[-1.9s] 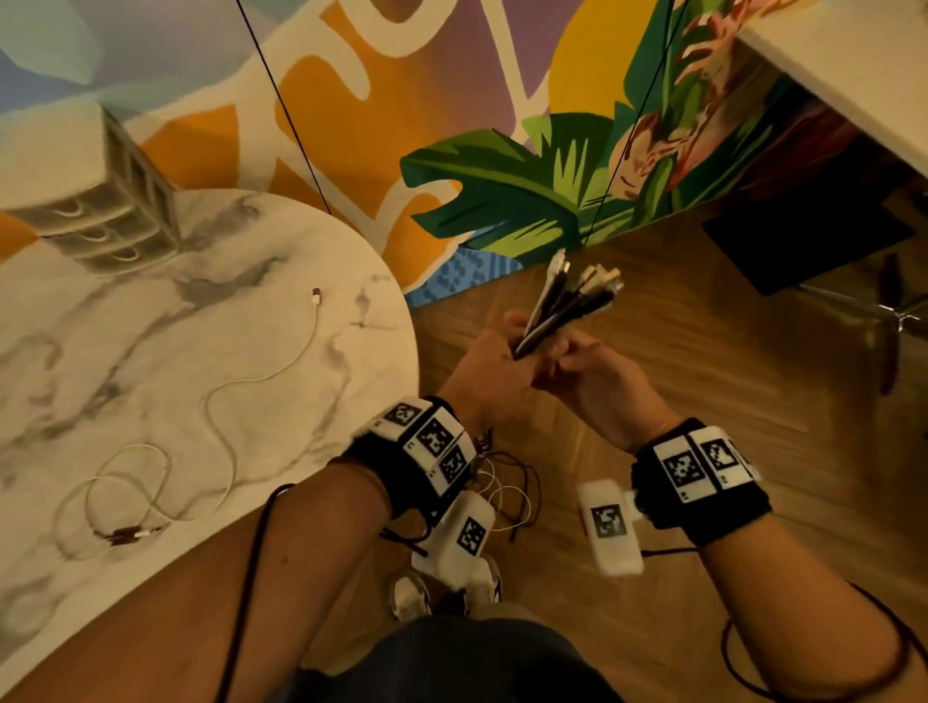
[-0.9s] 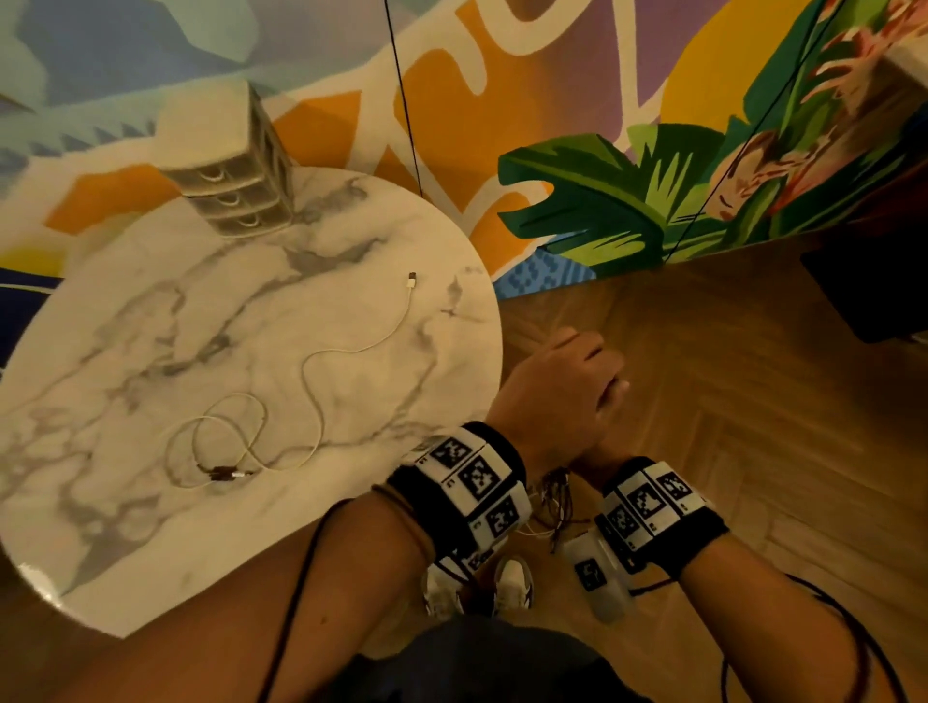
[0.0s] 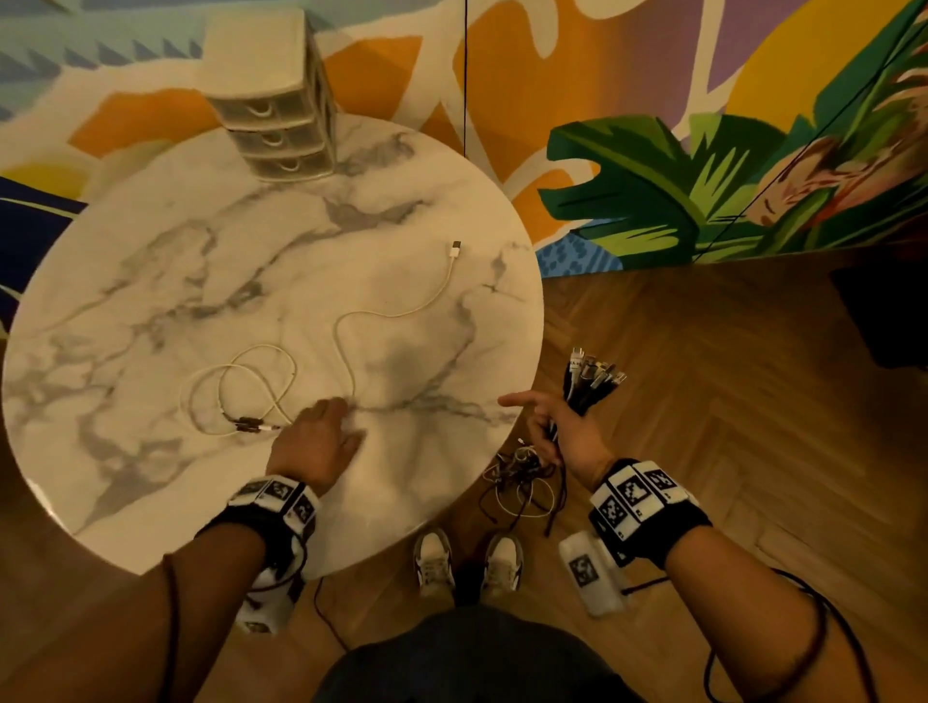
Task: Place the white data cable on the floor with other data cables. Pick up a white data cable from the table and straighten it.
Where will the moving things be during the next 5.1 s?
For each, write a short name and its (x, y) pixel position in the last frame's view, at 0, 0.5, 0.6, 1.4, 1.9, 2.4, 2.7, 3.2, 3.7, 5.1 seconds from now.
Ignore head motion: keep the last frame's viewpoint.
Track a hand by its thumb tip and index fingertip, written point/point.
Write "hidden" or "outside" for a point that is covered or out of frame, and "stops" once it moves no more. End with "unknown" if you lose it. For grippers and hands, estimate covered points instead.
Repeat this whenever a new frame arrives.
bundle of black and white data cables: (568, 406) (539, 409) (544, 405) (560, 413) (567, 423) (577, 421) (572, 416) (580, 415) (599, 406) (604, 406)
white data cable: (319, 384) (337, 412) (332, 403) (293, 420) (290, 431) (305, 431) (306, 429) (312, 429) (313, 437) (502, 408)
left hand: (362, 431)/(347, 407) (383, 470)/(375, 460) (401, 418)/(388, 409) (508, 436)/(512, 432) (493, 443)/(489, 442) (530, 404)/(516, 422) (550, 373)/(550, 384) (594, 357)/(601, 343) (640, 385)/(644, 361) (472, 406)/(463, 410)
right hand: (540, 394)/(502, 404) (511, 402)/(481, 421) (517, 399)/(485, 417) (539, 386)/(510, 402) (539, 409)/(546, 446) (556, 392)/(542, 420) (537, 405)/(532, 433) (534, 404)/(534, 428) (559, 407)/(549, 385) (595, 363)/(557, 391)

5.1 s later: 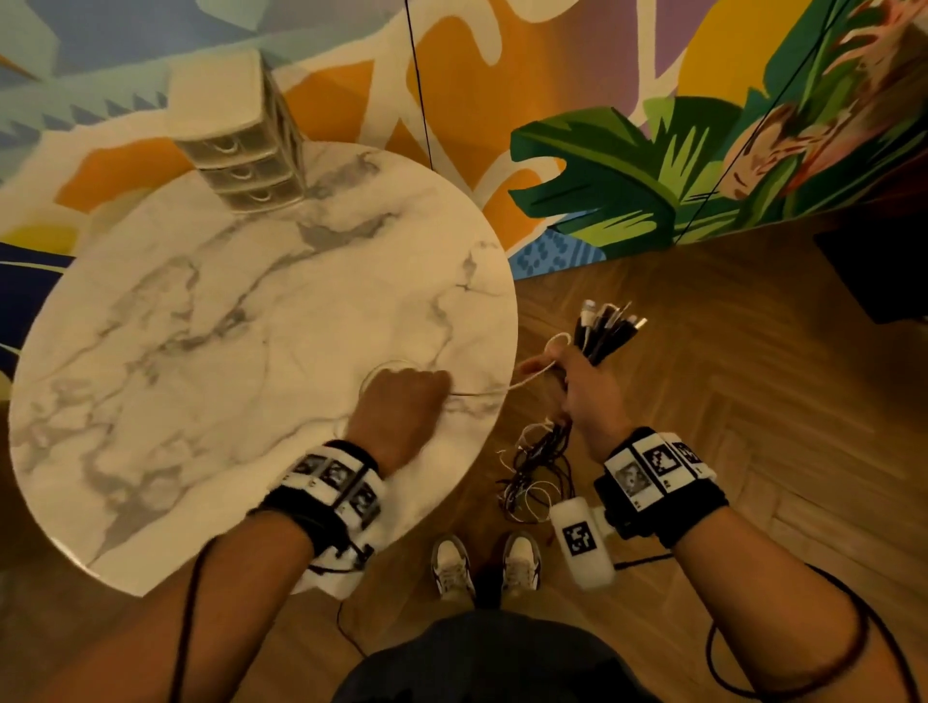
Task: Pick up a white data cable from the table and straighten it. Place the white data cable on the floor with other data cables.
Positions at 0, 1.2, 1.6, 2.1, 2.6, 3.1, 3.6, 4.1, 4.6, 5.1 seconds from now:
bundle of black and white data cables: (568, 380) (717, 429) (740, 436) (699, 385) (673, 314) (570, 292) (694, 330) (675, 296) (631, 252) (607, 213)
white data cable: (471, 393) (642, 456) (618, 381) hidden hidden hidden hidden hidden hidden hidden
left hand: (445, 396)/(440, 402) (620, 449)/(600, 394) (600, 397)/(597, 416) (717, 418)/(742, 364) (738, 253)/(698, 296) (671, 165)/(617, 191) (690, 306)/(623, 326) (743, 207)/(695, 246) (721, 114)/(689, 155) (703, 24)/(678, 70)
right hand: (556, 341)/(523, 371) (723, 356)/(677, 387) (756, 348)/(701, 378) (711, 302)/(672, 322) (605, 363)/(615, 375) (632, 422)/(644, 439) (645, 353)/(671, 377) (614, 380)/(647, 400) (627, 425)/(644, 445) (659, 450)/(660, 469)

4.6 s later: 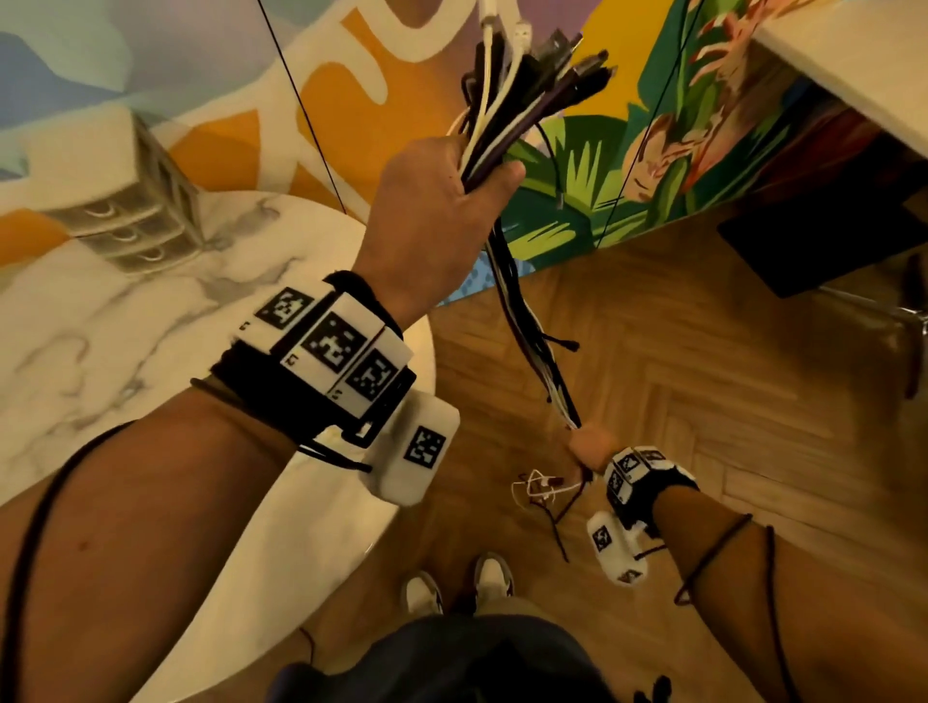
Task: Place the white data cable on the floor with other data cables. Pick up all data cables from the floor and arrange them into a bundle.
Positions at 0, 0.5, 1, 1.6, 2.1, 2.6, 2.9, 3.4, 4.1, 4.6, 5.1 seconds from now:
bundle of black and white data cables: (505, 275) (476, 241) (501, 287) (430, 303) (489, 337) (436, 342) (379, 367) (370, 362) (354, 379) (372, 414) (361, 419)
left hand: (518, 151)/(503, 190) (475, 75)/(468, 117) (528, 214)/(514, 247) (423, 168)/(418, 218) (519, 227)/(511, 290) (474, 243)/(435, 269) (417, 282)/(408, 311) (410, 311)/(407, 315) (401, 329)/(399, 314) (405, 319)/(406, 311) (399, 340)/(392, 349)
right hand: (548, 436)/(565, 455) (584, 455)/(587, 474) (571, 336)/(555, 308) (567, 368)/(577, 393) (464, 399)/(463, 371) (432, 397)/(453, 419) (408, 242)/(370, 245) (296, 219)/(268, 209) (245, 209)/(228, 263) (244, 257)/(317, 304) (221, 216)/(244, 267)

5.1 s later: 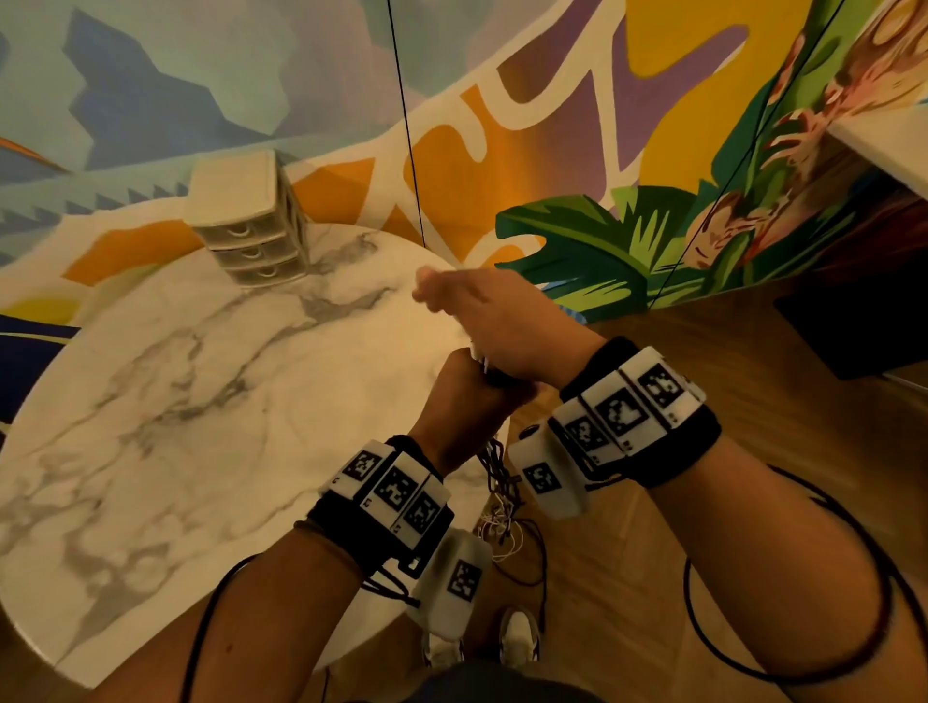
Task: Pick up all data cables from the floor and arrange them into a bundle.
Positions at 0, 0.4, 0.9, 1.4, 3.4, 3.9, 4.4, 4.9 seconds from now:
bundle of black and white data cables: (490, 442) (474, 425) (484, 432) (487, 434) hidden (398, 365) (439, 372) (456, 404)
left hand: (530, 375)/(526, 382) (508, 369)/(505, 359) (518, 378)/(521, 381) (526, 376)/(529, 370) unknown
right hand: (426, 257)/(413, 298) (516, 204)/(461, 245) (428, 292)/(446, 348) (463, 252)/(442, 305) unknown

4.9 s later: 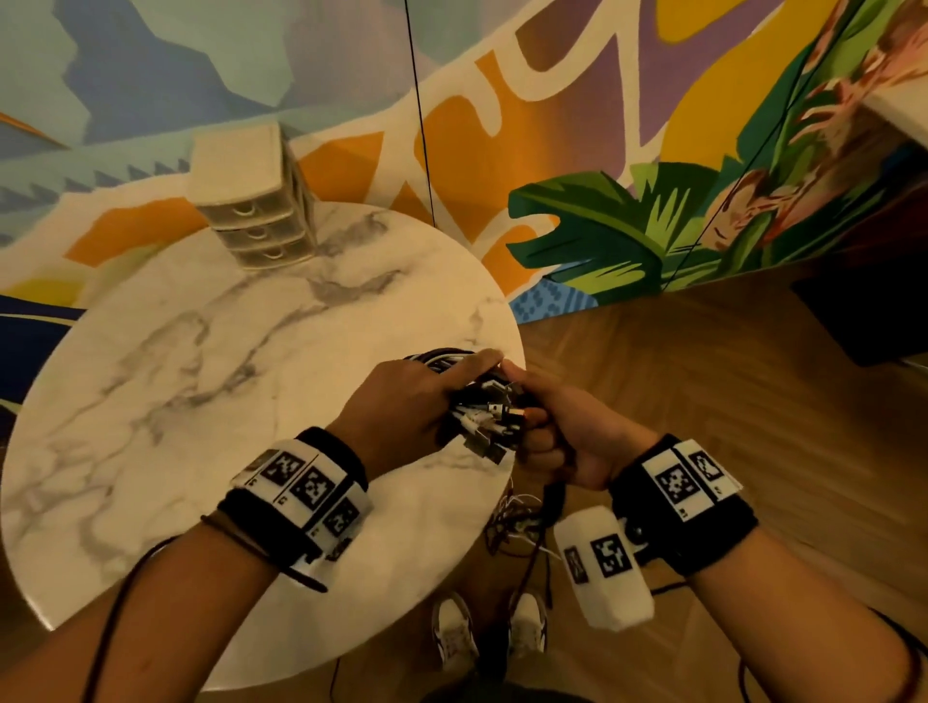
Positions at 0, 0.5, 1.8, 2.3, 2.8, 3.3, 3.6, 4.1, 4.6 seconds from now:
bundle of black and white data cables: (478, 399) (494, 401) (482, 344) (488, 347) (447, 335) (462, 374) (463, 392) (442, 388) (441, 404)
left hand: (462, 408)/(498, 356) (476, 382)/(468, 371) (506, 319)/(504, 311) (527, 322)/(532, 345) (452, 271)/(452, 320) (477, 301)/(434, 362) (469, 323)/(423, 384) (495, 328)/(429, 368) (469, 350)/(443, 359)
right hand: (507, 362)/(543, 412) (509, 414)/(508, 406) (481, 374)/(482, 373) (484, 371)/(528, 376) (453, 428)/(481, 441) (547, 437)/(560, 446) (585, 415)/(590, 428) (616, 433)/(626, 439) (645, 451)/(651, 450)

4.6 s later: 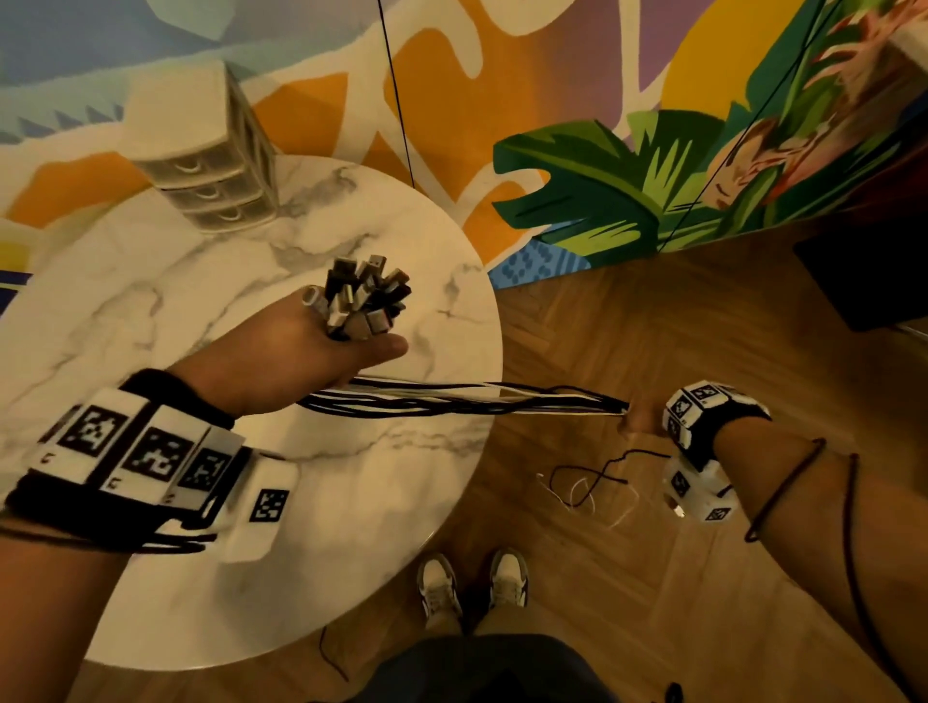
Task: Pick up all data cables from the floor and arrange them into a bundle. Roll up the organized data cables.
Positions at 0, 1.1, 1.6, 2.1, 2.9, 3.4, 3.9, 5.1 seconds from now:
bundle of black and white data cables: (399, 388) (347, 308) (450, 357) (421, 407) (428, 341) (438, 345) (437, 346) (413, 352)
left hand: (409, 341)/(382, 351) (281, 198)/(310, 261) (474, 389)/(434, 407) (419, 462)/(414, 444) (417, 382)/(429, 347) (455, 349)/(448, 383) (460, 349)/(456, 393) (432, 335)/(475, 315)
right hand: (620, 430)/(627, 428) (401, 382)/(409, 379) (450, 361)/(472, 401) (430, 337)/(461, 391) (470, 297)/(463, 369) (471, 320)/(456, 371) (473, 332)/(459, 372) (409, 440)/(400, 413)

